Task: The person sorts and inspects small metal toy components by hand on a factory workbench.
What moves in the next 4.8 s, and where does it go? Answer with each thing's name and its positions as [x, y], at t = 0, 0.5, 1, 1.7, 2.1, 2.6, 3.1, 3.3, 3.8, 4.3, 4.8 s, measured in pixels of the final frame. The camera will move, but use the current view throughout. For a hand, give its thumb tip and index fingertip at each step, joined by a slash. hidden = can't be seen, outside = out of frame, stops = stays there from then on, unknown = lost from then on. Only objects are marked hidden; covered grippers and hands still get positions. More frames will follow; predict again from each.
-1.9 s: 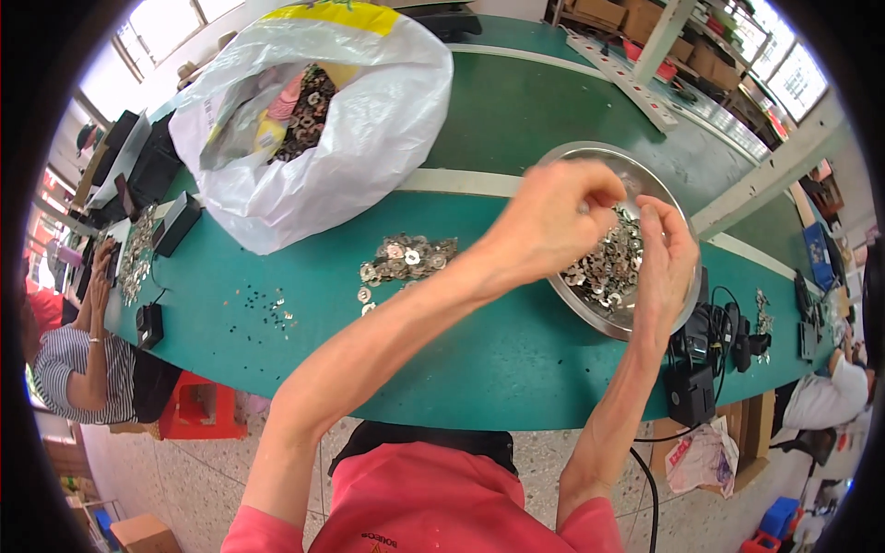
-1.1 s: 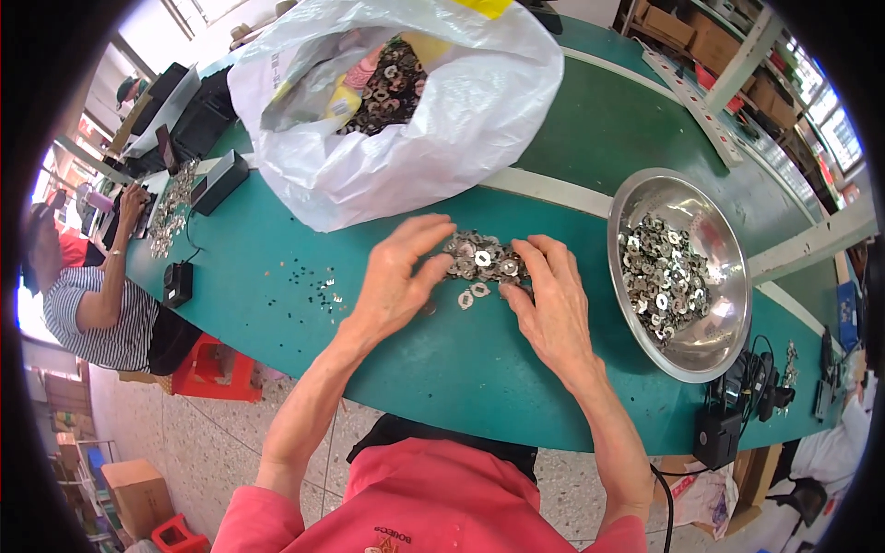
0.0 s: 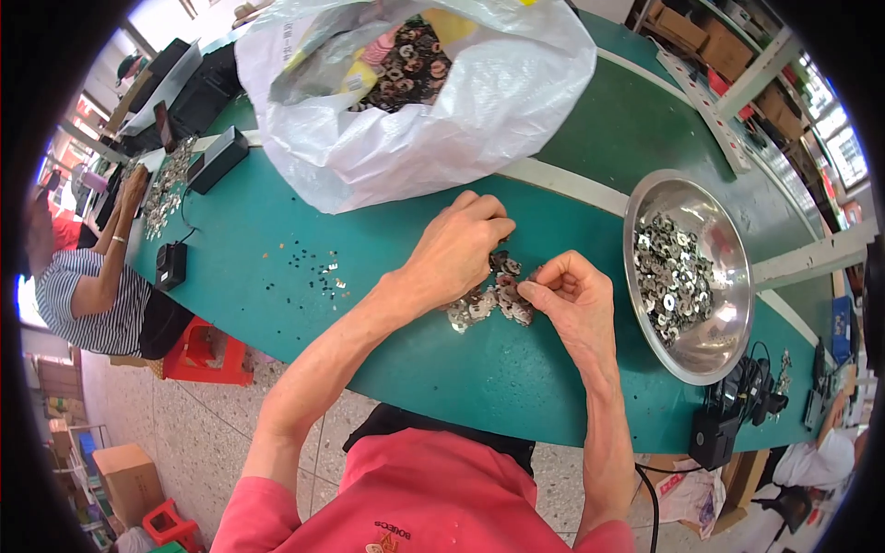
handful of small metal washers: [536, 281] [532, 287] [534, 280] [533, 301] [555, 297] [555, 291] [542, 308] [520, 314] [553, 312] [536, 313] [564, 289]
small bunch of metal washers: hidden [459, 240] [491, 237] [468, 234] [456, 232] [466, 216] [471, 224] [473, 228] [479, 237] [477, 274] hidden
left hand: [485, 242]/[503, 228] [486, 240]/[495, 236] [488, 218]/[503, 228] [484, 264]/[491, 256] [480, 238]/[480, 239] [473, 212]/[479, 206] [480, 235]/[485, 221] [475, 236]/[474, 228] [481, 216]/[488, 221] [496, 288]/[500, 280] [505, 307]/[520, 290]
right hand: [523, 289]/[539, 287] [541, 274]/[536, 262] [549, 272]/[533, 268] [515, 313]/[525, 296] [526, 297]/[531, 298] [562, 273]/[538, 261] [505, 311]/[513, 295] [501, 316]/[509, 302] [540, 279]/[530, 290] [517, 316]/[521, 303] [553, 291]/[555, 296]

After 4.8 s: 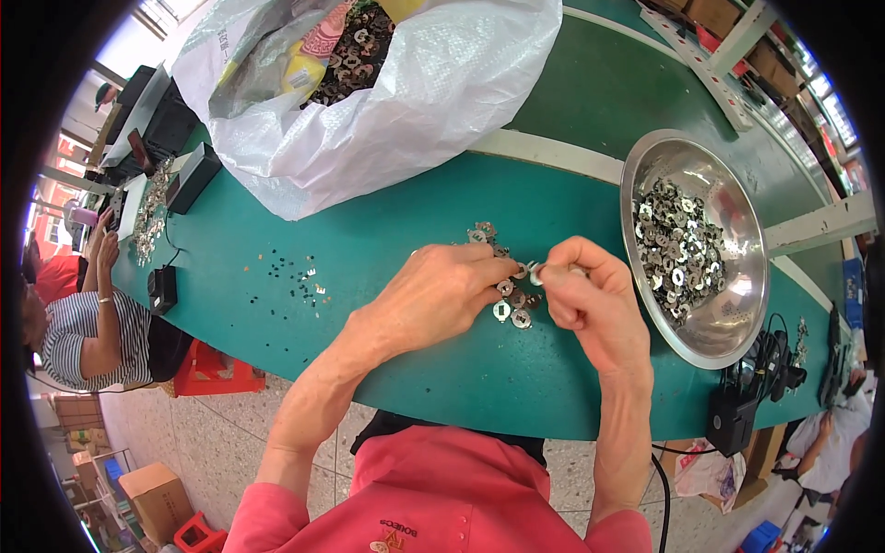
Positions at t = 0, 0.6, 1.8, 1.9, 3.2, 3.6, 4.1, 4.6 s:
handful of small metal washers: [556, 274] [572, 281] [557, 309] [557, 310] [550, 305] [548, 289] [560, 308] [536, 312]
small bunch of metal washers: hidden hidden [473, 241] [477, 241] [478, 266] [479, 264] [489, 269] [486, 260]
left hand: [496, 297]/[511, 276] [494, 305]/[497, 302] [472, 226]/[474, 226] [473, 229]/[477, 228] [508, 289]/[513, 278] [506, 283]/[510, 276] [492, 243]/[501, 254] [492, 265]/[501, 252]
right hand: [543, 277]/[547, 283] [580, 258]/[572, 254] [534, 273]/[524, 282] [535, 272]/[524, 283] [539, 269]/[531, 277] [509, 298]/[513, 279] [550, 279]/[542, 281] [528, 326]/[531, 313]

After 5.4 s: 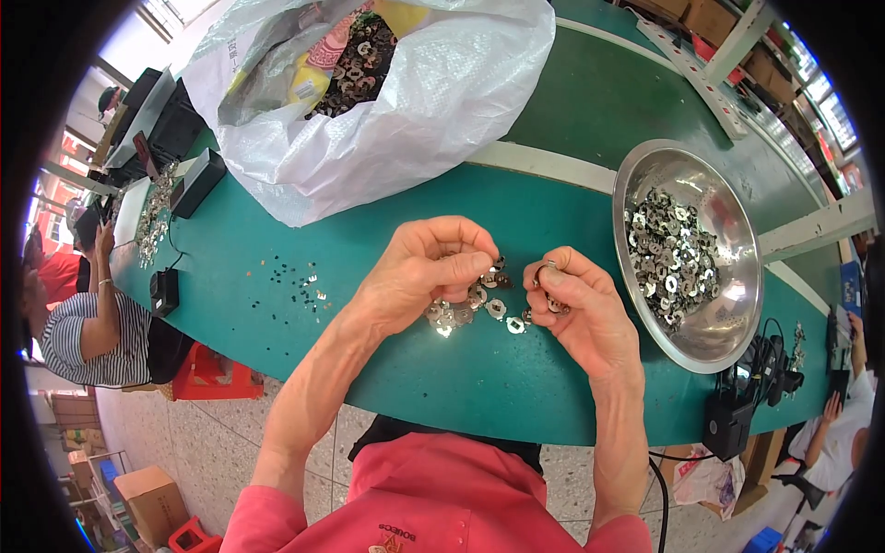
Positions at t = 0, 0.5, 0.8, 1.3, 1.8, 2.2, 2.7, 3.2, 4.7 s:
handful of small metal washers: [555, 300] [562, 296] [561, 296] [532, 315] [561, 303] [571, 303] [569, 289] [545, 315] [529, 319]
small bunch of metal washers: [487, 267] [470, 275] [460, 280] [466, 251] [440, 270] [454, 275] [469, 280] [430, 259] [380, 309]
left hand: [483, 264]/[492, 258] [485, 320]/[494, 308] [486, 291]/[488, 289] [464, 237]/[468, 242] [463, 244]/[478, 246] [504, 329]/[521, 316] [491, 284]/[489, 289] [452, 226]/[451, 244] [416, 315]/[418, 309]
right hand: [545, 272]/[546, 278] [555, 270]/[537, 255] [556, 269]/[541, 260] [503, 309]/[506, 301] [547, 271]/[536, 274] [561, 259]/[542, 256] [530, 283]/[522, 280] [510, 326]/[521, 325] [517, 284]/[509, 294]

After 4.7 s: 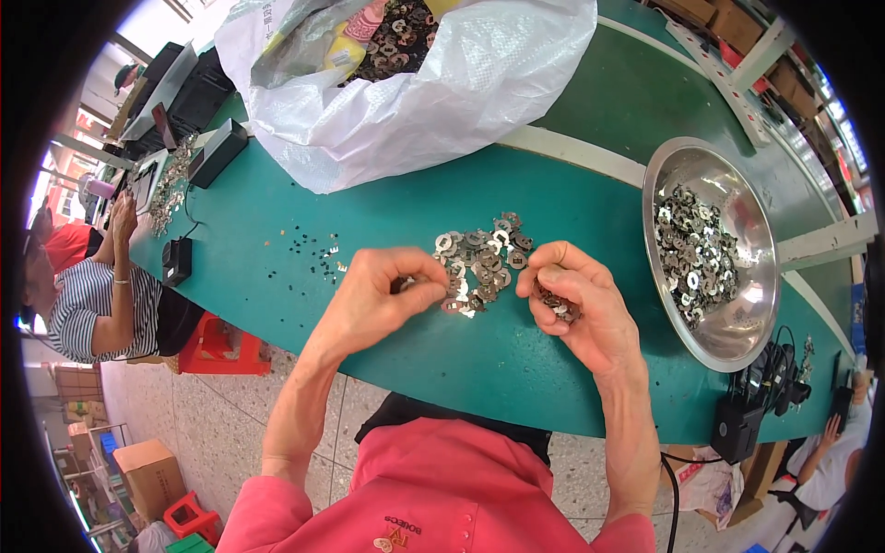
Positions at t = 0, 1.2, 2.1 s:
handful of small metal washers: [556, 303] [529, 316] [535, 312]
small bunch of metal washers: [402, 283] [438, 272] [448, 271]
left hand: [439, 292]/[442, 286] [467, 283]/[465, 280] [466, 279]/[468, 281]
right hand: [546, 266]/[537, 275] [517, 283]/[508, 297] [516, 297]/[509, 289]

